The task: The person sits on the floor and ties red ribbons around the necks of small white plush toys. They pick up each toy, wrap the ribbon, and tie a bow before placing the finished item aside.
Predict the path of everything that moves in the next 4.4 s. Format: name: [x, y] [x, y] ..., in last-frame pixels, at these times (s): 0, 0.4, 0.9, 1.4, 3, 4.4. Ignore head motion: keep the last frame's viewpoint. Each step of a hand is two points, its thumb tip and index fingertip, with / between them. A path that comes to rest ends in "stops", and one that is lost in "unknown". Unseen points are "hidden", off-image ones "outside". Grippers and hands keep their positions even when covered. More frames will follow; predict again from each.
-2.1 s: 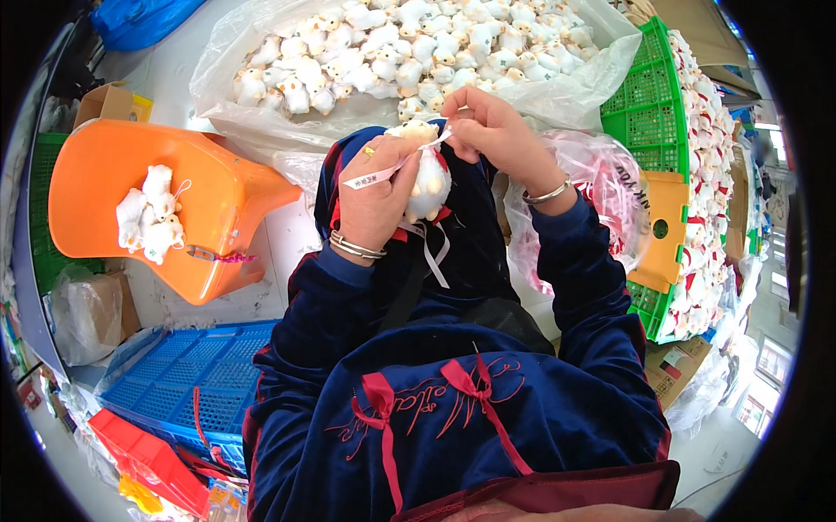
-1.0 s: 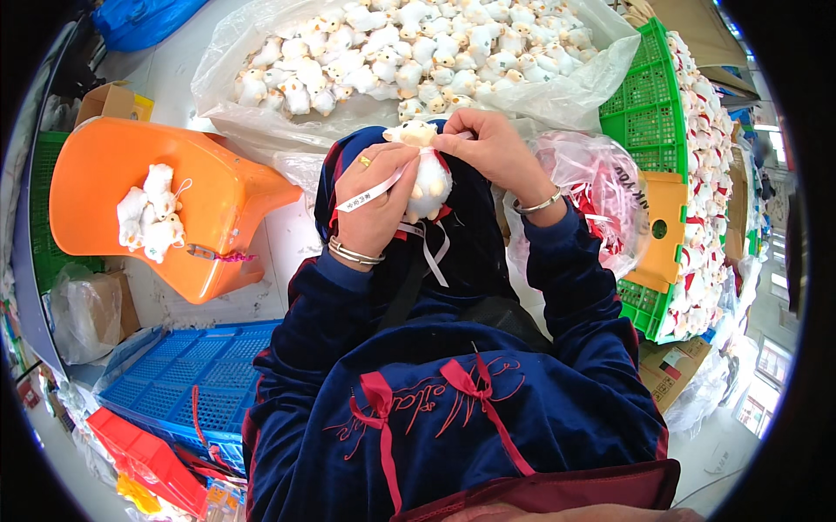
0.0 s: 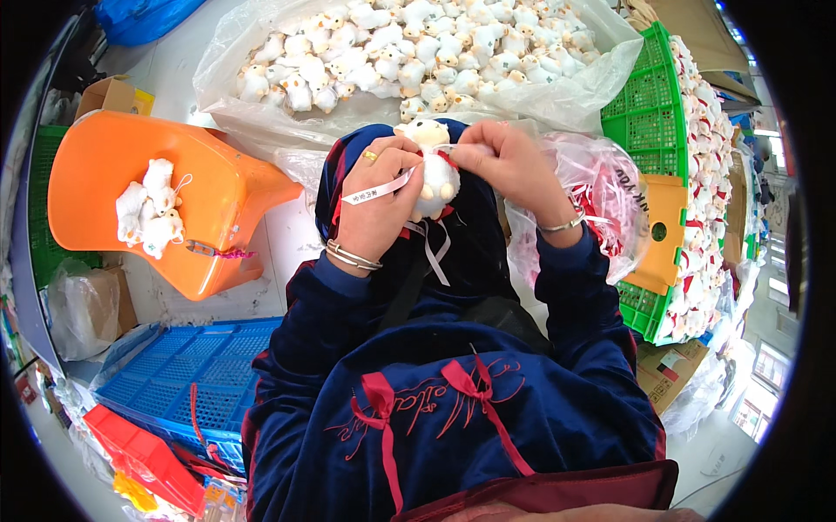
small white plush toy: [432, 170] [432, 163] [425, 161] [423, 165] [415, 146] [420, 145]
white printed ribbon with red cloth: [428, 154] [418, 169] [419, 179] [431, 185] [404, 169] [409, 147]
left hand: [418, 168]/[417, 162] [421, 182]/[414, 167] [428, 197]/[432, 139] [434, 187]/[435, 138] [435, 176]/[412, 138] [407, 160]/[398, 165]
right hand: [453, 154]/[461, 148] [418, 203]/[441, 152] [432, 215]/[432, 134] [431, 220]/[420, 147] [425, 195]/[447, 142] [437, 132]/[448, 139]

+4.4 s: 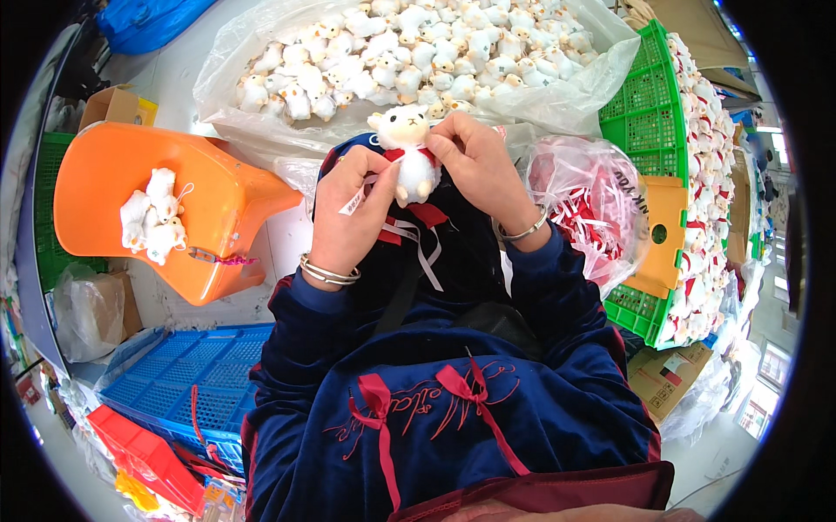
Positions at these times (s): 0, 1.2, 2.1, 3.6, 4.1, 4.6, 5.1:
small white plush toy: [410, 154] [404, 148] [416, 152] [428, 155] [420, 154] [415, 154] [410, 155]
white printed ribbon with red cloth: [400, 157] [413, 159] [413, 150] [424, 145] [420, 139] [414, 145] [406, 141]
left hand: [397, 169]/[388, 174] [411, 176]/[402, 166] [416, 161]/[412, 150] [434, 149]/[433, 138] [419, 146]/[413, 139] [406, 157]/[401, 151] [396, 151]/[392, 150]
right hand: [427, 140]/[438, 147] [414, 159]/[411, 147] [428, 143]/[426, 144] [436, 132]/[437, 134] [450, 120]/[446, 136] [442, 125]/[447, 127] [450, 131]/[443, 148]

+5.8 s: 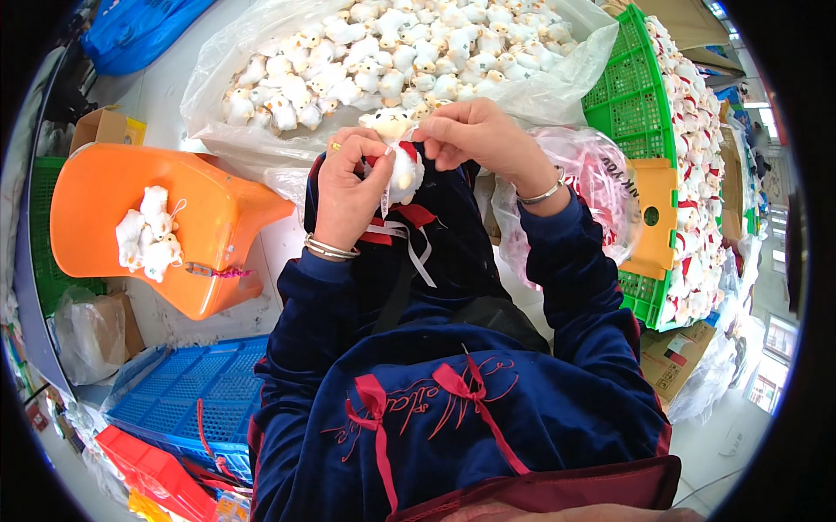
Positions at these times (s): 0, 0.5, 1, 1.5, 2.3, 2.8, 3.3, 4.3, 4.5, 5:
small white plush toy: [401, 155] [389, 142] [403, 157] [408, 155] [410, 154] [416, 155] [419, 154] [414, 157] stops
white printed ribbon with red cloth: [397, 145] [386, 158] [397, 146] [405, 147] [416, 144] [423, 152] [429, 157] [426, 142] stops
left hand: [389, 156]/[384, 155] [396, 156]/[386, 153] [393, 156]/[385, 155] [398, 160]/[392, 158] [411, 155]/[407, 147] [421, 161]/[416, 155] [420, 156]/[414, 151] [422, 152]/[415, 147] [419, 152]/[414, 147] [417, 157]/[415, 151]
right hand: [424, 119]/[419, 143] [398, 175]/[399, 166] [462, 233]/[474, 226] [477, 166]/[476, 168] [424, 149]/[419, 141] [427, 143]/[431, 143] [429, 141]/[433, 141] [431, 136]/[427, 143] [427, 139]/[425, 147] [427, 136]/[424, 150]

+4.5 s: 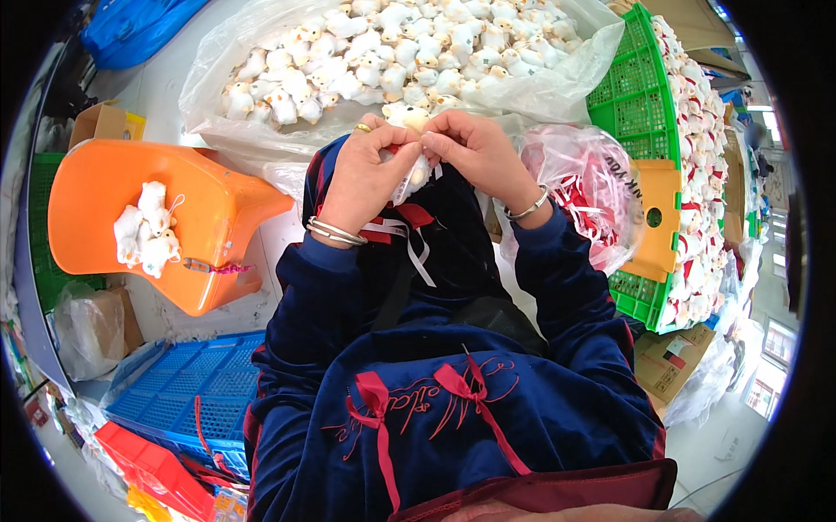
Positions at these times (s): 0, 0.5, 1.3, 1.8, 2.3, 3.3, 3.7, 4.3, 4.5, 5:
white printed ribbon with red cloth: [426, 146] [425, 145] [420, 152] [420, 158] [405, 146] [410, 142] [412, 141] [413, 144] [410, 144] [406, 147]
left hand: [420, 149]/[414, 144] [417, 154]/[415, 148] [411, 158]/[408, 152] [410, 161]/[409, 157] [402, 149]/[400, 146] [404, 145]/[401, 142] [407, 144]/[400, 143] [408, 152]/[403, 146] [406, 147]/[402, 144] [393, 148]/[396, 145]
right hand: [428, 136]/[426, 144] [428, 133]/[424, 147] [421, 137]/[424, 140] [418, 133]/[427, 135] [411, 145]/[410, 142] stops

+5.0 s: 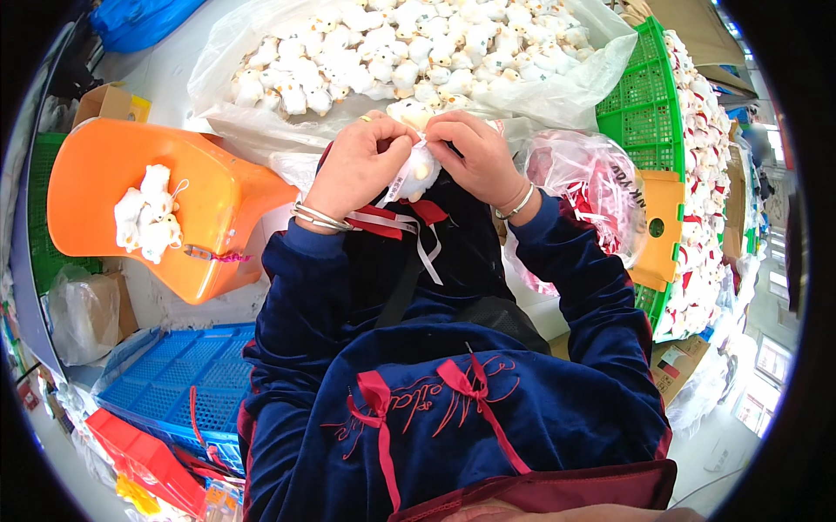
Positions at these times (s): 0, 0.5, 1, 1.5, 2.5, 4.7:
small white plush toy: [417, 155] [414, 156] [416, 161] [419, 160] [413, 166] [436, 210]
white printed ribbon with red cloth: [422, 142] [422, 145] [423, 155] [419, 152] [425, 149] [439, 226]
left hand: [409, 143]/[411, 140] [412, 149]/[412, 143] [414, 154]/[418, 146] [406, 158]/[394, 152] [415, 177]/[396, 152] [432, 241]/[424, 235]
right hand: [431, 143]/[432, 135] [429, 154]/[433, 144] [430, 159]/[430, 150] [431, 158]/[433, 145] [435, 159]/[427, 138] [449, 232]/[450, 213]

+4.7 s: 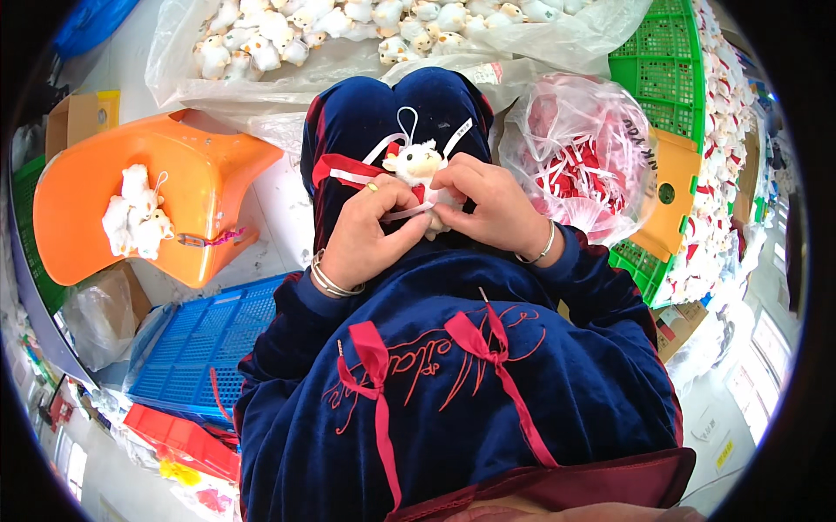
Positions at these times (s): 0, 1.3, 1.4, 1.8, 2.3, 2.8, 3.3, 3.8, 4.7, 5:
white printed ribbon with red cloth: [427, 201] [438, 186] [439, 184] [441, 177] [439, 179] [438, 179] [448, 184] [432, 178] stops
left hand: [420, 218]/[411, 212] [433, 199]/[433, 185] [434, 198]/[433, 187] [434, 195]/[434, 187] [432, 194]/[433, 185] [431, 194]/[431, 189] [444, 191]/[440, 189] [432, 184]/[435, 177] stops
right hand: [438, 208]/[438, 187] [444, 191]/[447, 189] [449, 186]/[451, 184] [457, 166]/[450, 154] [446, 183]/[441, 170] [445, 166]/[449, 165] [441, 159]/[447, 160] [439, 182]/[437, 174] [443, 185]/[446, 180] [442, 189]/[443, 179]

